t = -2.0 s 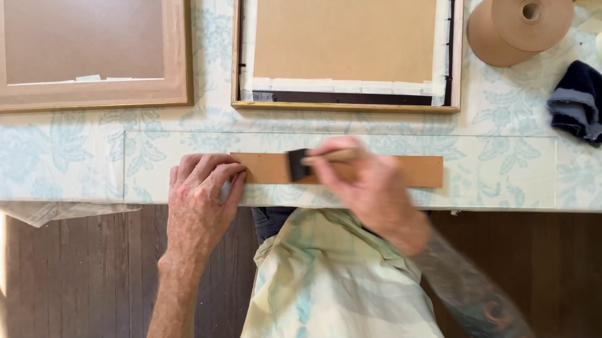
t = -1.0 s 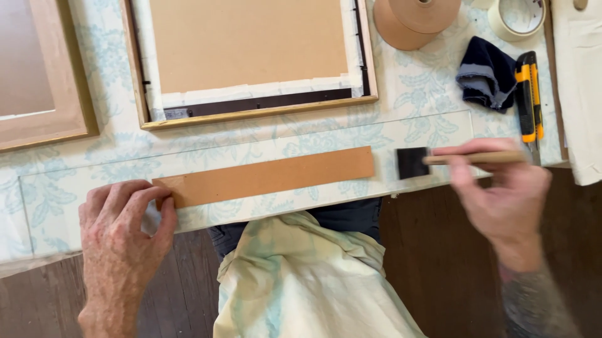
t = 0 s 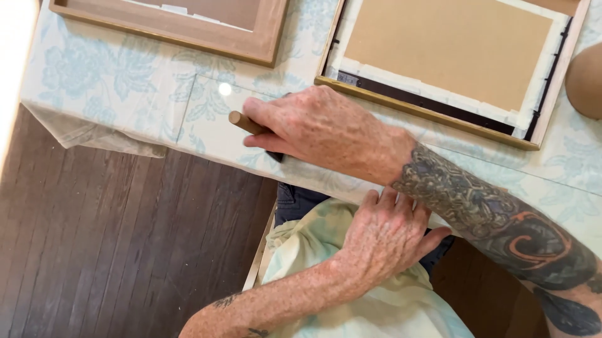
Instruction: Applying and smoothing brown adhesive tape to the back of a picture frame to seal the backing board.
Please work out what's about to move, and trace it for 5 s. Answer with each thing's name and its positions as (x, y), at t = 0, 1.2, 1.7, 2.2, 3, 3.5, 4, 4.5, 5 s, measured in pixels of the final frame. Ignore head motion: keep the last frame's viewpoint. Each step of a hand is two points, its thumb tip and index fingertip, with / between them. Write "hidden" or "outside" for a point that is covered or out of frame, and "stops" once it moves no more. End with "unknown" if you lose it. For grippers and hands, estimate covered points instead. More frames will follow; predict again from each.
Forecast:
black foam brush with wooden handle: (256, 130) (588, 76) hidden hidden hidden hidden hidden hidden hidden
strip of brown paper tape: hidden (406, 177) (415, 178) (425, 175) (482, 178) (455, 87) (575, 54) (440, 97) (426, 107)
left hand: (449, 231)/(409, 221) (426, 212)/(427, 196) (426, 192)/(427, 182) (437, 187)/(435, 176) (360, 162)/(358, 106) (338, 118)/(325, 82) (350, 93)/(344, 49) (350, 73)/(351, 39) (334, 80)/(335, 49)
right hand: (248, 145)/(264, 127) (550, 74)/(547, 78) unknown

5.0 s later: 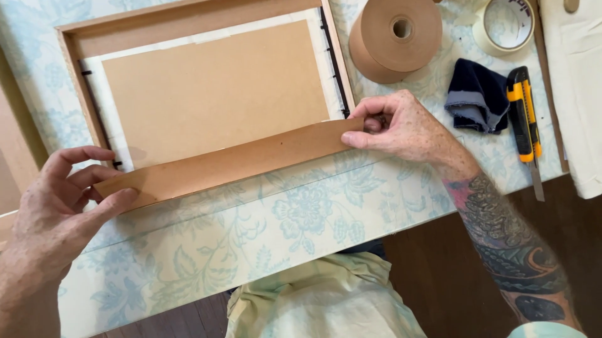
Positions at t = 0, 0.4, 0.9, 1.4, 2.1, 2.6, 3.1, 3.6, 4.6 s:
strip of brown paper tape: (233, 163) (233, 162) (234, 161) (234, 160) (232, 163) (234, 164) (254, 162) (301, 140) (264, 157)
left hand: (131, 192)/(112, 161) (134, 196)/(113, 164) (136, 195)/(115, 163) (132, 199)/(108, 164) (128, 201)/(104, 163) (131, 201)/(110, 163) (139, 199)/(123, 164) (139, 199)/(121, 171) (129, 208)/(113, 174)
right hand: (344, 139)/(349, 137) (344, 138)/(350, 136) (344, 143)/(349, 135) (359, 140)/(373, 112) (357, 139)/(375, 114) (359, 142)/(376, 119) (370, 145)/(386, 118) (421, 111)/(435, 119) (396, 131)/(410, 113)

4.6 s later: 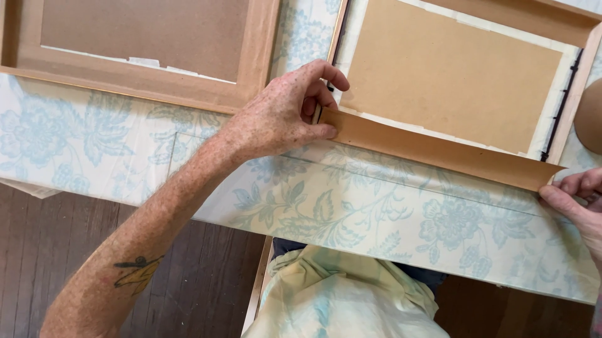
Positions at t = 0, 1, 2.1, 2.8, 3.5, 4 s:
strip of brown paper tape: (435, 151) (436, 152) (435, 157) (433, 158) (443, 154) (460, 149)
left hand: (331, 132)/(343, 94) (327, 135)/(343, 83) (396, 213)/(381, 147) (430, 220)/(419, 162) (368, 200)/(346, 140) (388, 196)/(390, 152)
right hand: (549, 194)/(581, 185) (544, 194)/(582, 185) (543, 192)/(584, 193) (541, 191)/(582, 190) (547, 193)/(586, 196) (387, 195)/(407, 153)

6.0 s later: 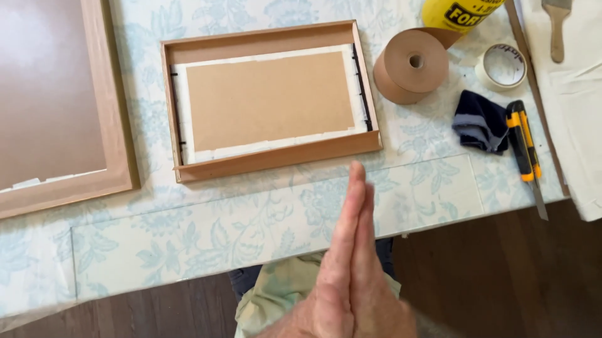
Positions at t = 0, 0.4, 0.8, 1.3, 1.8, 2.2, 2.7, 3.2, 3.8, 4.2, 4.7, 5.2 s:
right hand: (396, 244)/(412, 181) (406, 252)/(387, 134) (236, 326)/(233, 263) (359, 157)/(360, 149) (373, 148)/(370, 142) (367, 148)/(362, 142) (327, 153)/(325, 149) (278, 168)/(275, 159) (236, 167)/(233, 166) (204, 181)/(193, 180) (207, 184)/(202, 175) (213, 184)/(207, 176)

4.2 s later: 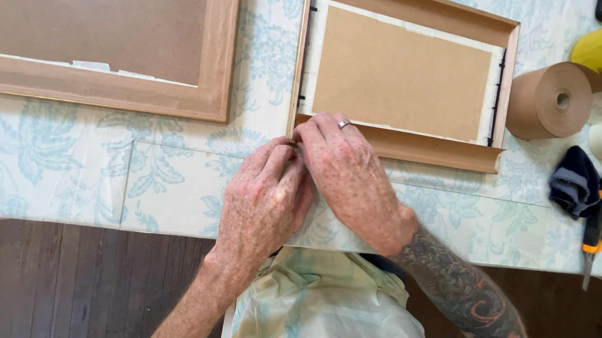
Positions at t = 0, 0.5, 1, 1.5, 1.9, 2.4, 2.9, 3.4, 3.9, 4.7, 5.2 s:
strip of brown paper tape: (397, 146) (399, 148) (404, 148) (430, 150) (400, 153) (402, 158) (399, 152) (428, 153) (407, 149) (399, 157) (394, 157)
left hand: (304, 165)/(301, 164) (299, 161)/(296, 161) (282, 149)/(299, 139) (296, 140)/(303, 144) (301, 139)/(306, 141) (321, 152)/(325, 144) (318, 150)/(324, 142) (296, 152)/(309, 143) (314, 136)/(311, 141) (312, 148)/(304, 147) (331, 166)/(336, 148)
right hand: (314, 152)/(303, 145) (319, 157)/(315, 144) (323, 159)/(319, 146) (372, 165)/(368, 153) (461, 185)/(462, 173) (486, 187)/(490, 179) (470, 183)/(465, 173) (356, 170)/(354, 154) (330, 173)/(330, 144) (485, 190)/(490, 181) (439, 188)/(442, 174)

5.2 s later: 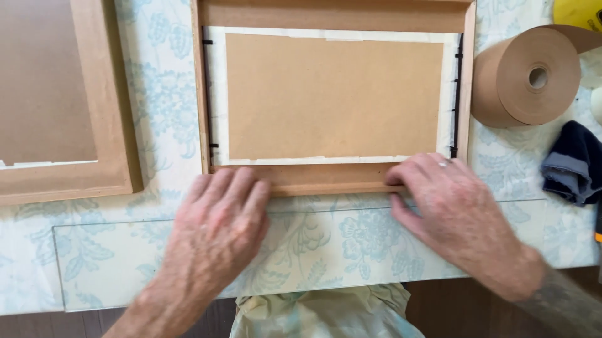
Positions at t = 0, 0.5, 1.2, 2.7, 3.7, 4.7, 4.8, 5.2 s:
strip of brown paper tape: (331, 178) (333, 178) (322, 179) (307, 180) (340, 183) (312, 175) stops
dark blue folded cloth: (573, 163) (573, 163) (573, 163) (573, 163) (573, 163) (586, 155) (596, 155) (357, 137)
left hand: (258, 204)/(259, 183) (260, 195)/(258, 195) (260, 193)/(254, 198) (280, 193)/(281, 201) (214, 203)/(203, 201) (265, 224)/(255, 193) (280, 235)/(261, 197) (291, 236)/(254, 193)
right hand: (393, 200)/(394, 184) (359, 199)/(356, 184) (393, 203)/(395, 185) (326, 197)/(325, 195) (424, 206)/(425, 185) (563, 166)/(583, 134) (590, 167)/(588, 136) (365, 183)/(330, 178)

